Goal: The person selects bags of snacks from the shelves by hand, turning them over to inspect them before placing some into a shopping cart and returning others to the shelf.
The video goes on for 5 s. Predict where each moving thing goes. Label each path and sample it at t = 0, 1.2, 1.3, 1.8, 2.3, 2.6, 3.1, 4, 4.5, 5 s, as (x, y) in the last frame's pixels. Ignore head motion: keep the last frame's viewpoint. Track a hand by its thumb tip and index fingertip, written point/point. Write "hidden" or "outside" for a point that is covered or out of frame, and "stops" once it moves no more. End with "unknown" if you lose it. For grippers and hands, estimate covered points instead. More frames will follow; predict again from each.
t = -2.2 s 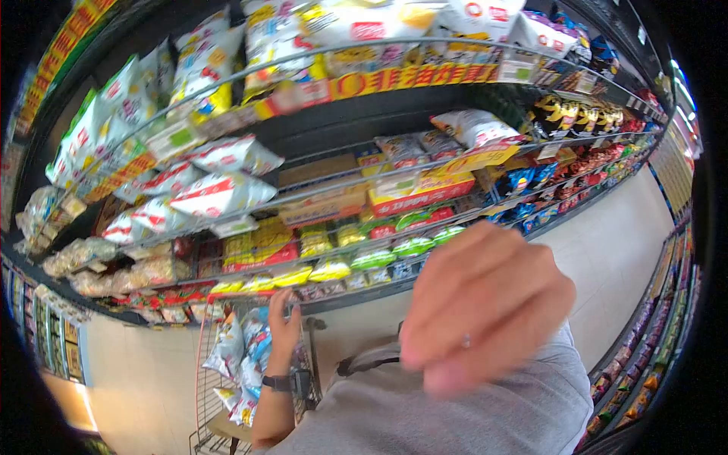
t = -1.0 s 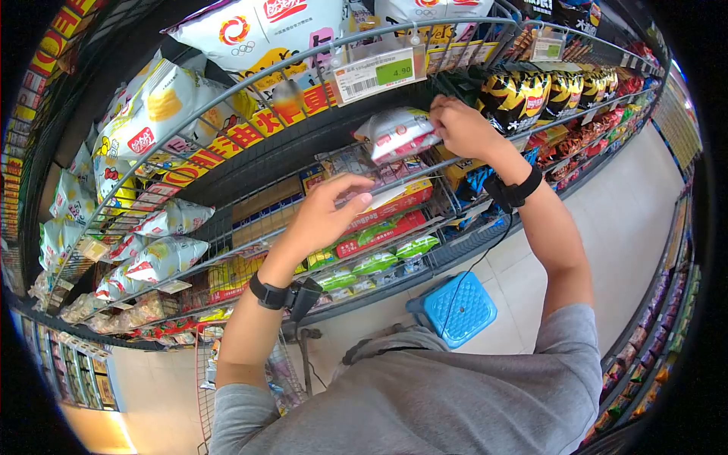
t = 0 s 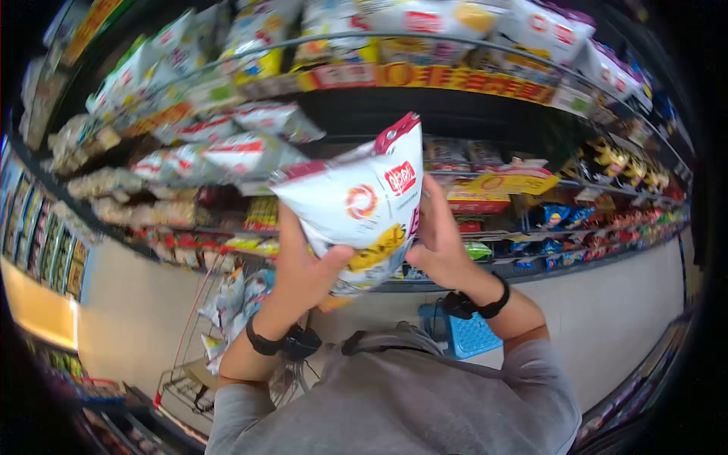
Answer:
white snack bag with maroon trim: (358, 216) (205, 345) (208, 348) (231, 363) (245, 314) (263, 317) (264, 310) (254, 309) stops
white snack bag with red trim: (250, 155) (250, 155) (250, 155) (250, 155) (250, 155) (250, 155) (250, 155) (240, 155) (246, 238) (302, 309)
left hand: (358, 251)/(302, 176) (205, 356)/(198, 344) (203, 362)/(198, 353) (221, 361)/(222, 358) (251, 334)/(228, 310) (266, 331)/(251, 315) (265, 321)/(254, 308) (216, 184)/(203, 158) (205, 273)/(203, 251) (291, 321)/(295, 282)
right hand: (408, 254)/(415, 169) (212, 342)/(212, 315) (213, 343)/(214, 325) (252, 357)/(255, 354) (287, 326)/(288, 325) (328, 303)/(326, 303) (326, 290)/(324, 291) (248, 185)/(265, 145) (264, 251)/(308, 202) (344, 273)/(315, 269)

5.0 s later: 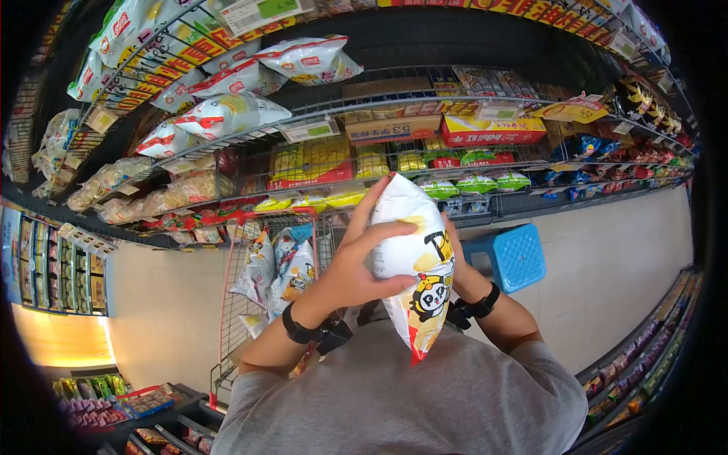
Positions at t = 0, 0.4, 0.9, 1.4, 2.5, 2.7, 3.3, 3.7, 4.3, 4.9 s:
white snack bag with red trim: (412, 262) (404, 239) (403, 249) (366, 249) (273, 271) (270, 291) (265, 324) (258, 323) stops
white snack bag with red trim: (309, 60) (309, 60) (309, 60) (309, 60) (309, 60) (309, 60) (309, 60) (309, 60) (309, 63) (366, 136)
left hand: (410, 278)/(415, 229) (388, 247)/(374, 218) (369, 253)/(373, 225) (339, 257)/(339, 229) (258, 289)/(274, 279) (255, 312)/(258, 303) (267, 333)/(250, 332) (250, 245)/(233, 227) (302, 158)/(291, 119) (357, 186)/(309, 96)
right hand: (441, 210)/(400, 212) (440, 235)/(440, 199) (435, 264)/(430, 220) (386, 253)/(380, 208) (278, 268)/(279, 272) (271, 292)/(272, 272) (283, 315)/(274, 305) (288, 201)/(279, 185) (343, 52)/(340, 46) (443, 148)/(437, 135)

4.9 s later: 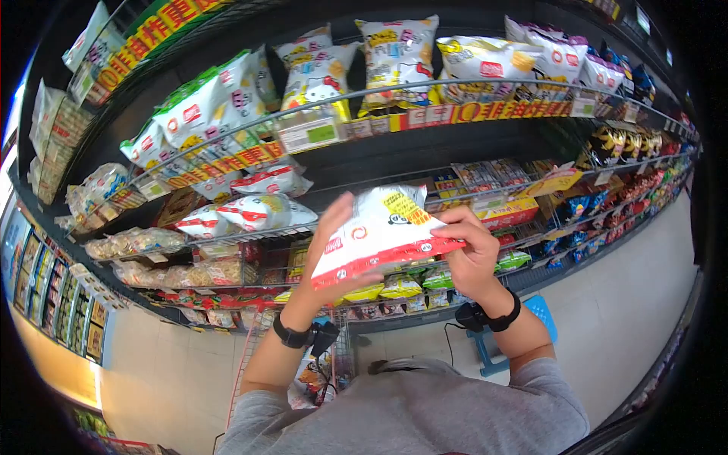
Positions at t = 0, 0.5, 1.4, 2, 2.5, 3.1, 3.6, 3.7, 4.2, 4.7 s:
white snack bag with red trim: (384, 235) (407, 325) (330, 371) (295, 367) (298, 369) (309, 357) (309, 325) (311, 324) (312, 313) (313, 313)
left hand: (380, 271)/(349, 208) (410, 307)/(392, 292) (286, 380)/(267, 354) (265, 380)/(260, 370) (264, 379)/(281, 371) (275, 368)/(273, 365) (279, 331)/(274, 324) (279, 332)/(276, 324) (279, 324)/(273, 312) (253, 262)/(243, 240)
right hand: (439, 240)/(433, 231) (431, 320)/(427, 295) (299, 342)/(288, 353) (266, 359)/(268, 352) (279, 365)/(280, 356) (296, 353)/(304, 346) (312, 341)/(313, 321) (317, 338)/(311, 317) (317, 327)/(311, 311) (261, 229)/(254, 206)

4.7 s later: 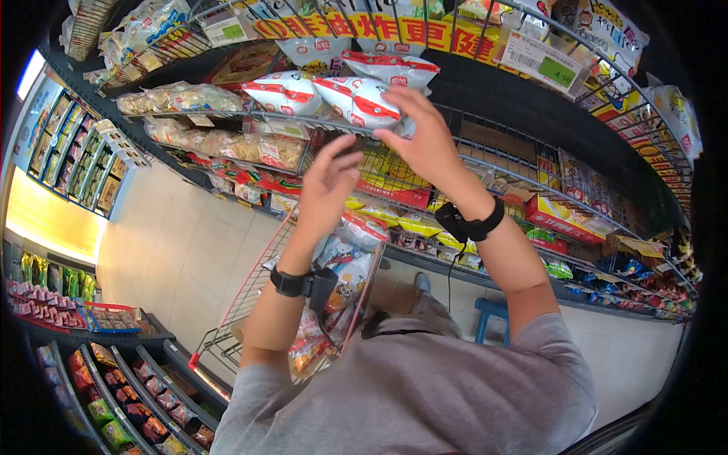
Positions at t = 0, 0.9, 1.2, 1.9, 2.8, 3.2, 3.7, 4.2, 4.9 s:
white snack bag with red trim: (358, 101) (353, 290) (358, 321) (341, 310) (309, 289) (307, 285) (296, 297) (244, 335) (243, 331)
left hand: (355, 173)/(349, 137) (310, 337)/(296, 304) (335, 346)/(331, 309) (323, 336)/(311, 277) (276, 273)/(314, 261) (280, 278)/(309, 265) (285, 301)/(296, 295) (245, 343)/(259, 324) (250, 343)/(244, 334)
right hand: (384, 133)/(387, 98) (395, 203)/(373, 195) (350, 240)/(335, 236) (341, 247)/(321, 257) (317, 293)/(299, 253) (320, 284)/(307, 244) (314, 307)/(313, 272) (275, 354)/(252, 318) (266, 323)/(262, 307)

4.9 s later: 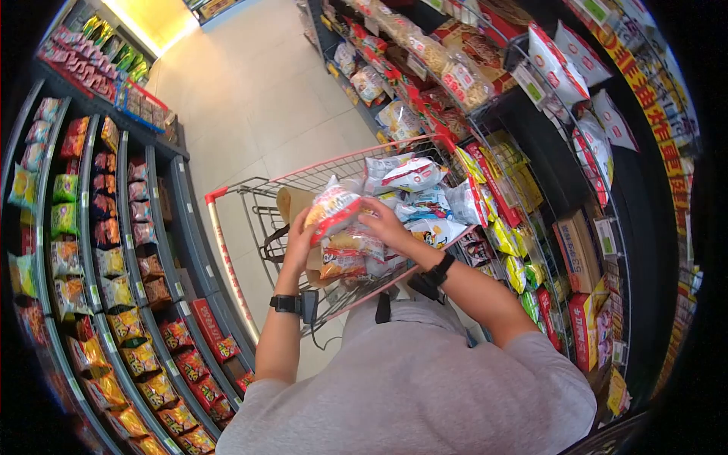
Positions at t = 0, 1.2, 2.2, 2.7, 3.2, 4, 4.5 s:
white snack bag with red trim: (333, 209) (329, 187) stops
white snack bag with red trim: (556, 66) (562, 69) (590, 72) (555, 245) (481, 252) (405, 176) (433, 187)
left hand: (316, 224)/(311, 209) (555, 51)/(531, 16) (576, 40)/(554, 7) (564, 230)/(621, 192) (490, 254)/(532, 186) (376, 199)/(363, 159) (408, 195)/(407, 177)
right hand: (360, 218)/(360, 199) (573, 114)/(593, 98) (588, 123)/(621, 105) (594, 190)/(556, 162) (514, 196)/(473, 182) (429, 194)/(430, 175) (454, 204)/(459, 192)

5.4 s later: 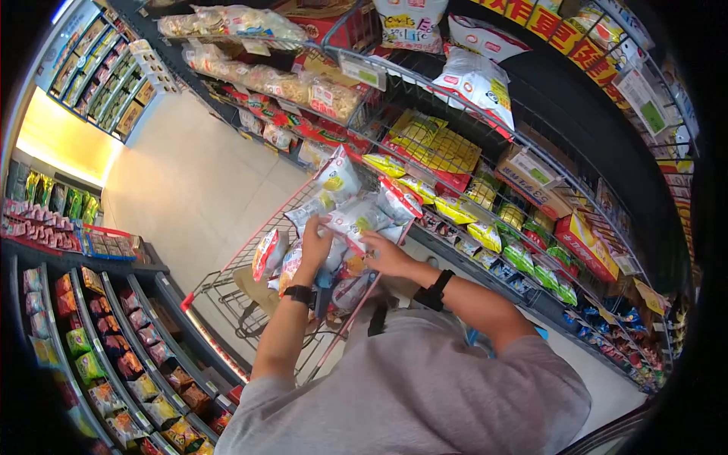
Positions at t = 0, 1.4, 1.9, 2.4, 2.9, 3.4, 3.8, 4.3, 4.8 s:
white snack bag with red trim: (357, 221) (342, 219) stops
white snack bag with red trim: (475, 88) (536, 83) (448, 196) (409, 246) (328, 241) (289, 297) (307, 321) (329, 312) (329, 312)
left hand: (329, 231)/(327, 219) (500, 36)/(510, 28) (446, 182)/(456, 136) (412, 242)/(403, 180) (314, 261)/(290, 226) (300, 314)/(284, 298) (313, 341)/(300, 321) (325, 267)/(323, 252) (463, 85)/(470, 71)
right hand: (367, 259)/(361, 240) (562, 138)/(589, 90) (491, 164)/(461, 150) (431, 193)/(391, 196) (346, 224)/(347, 203) (310, 301)/(300, 275) (330, 322)/(316, 306) (367, 246)/(359, 228) (559, 214)/(556, 188)

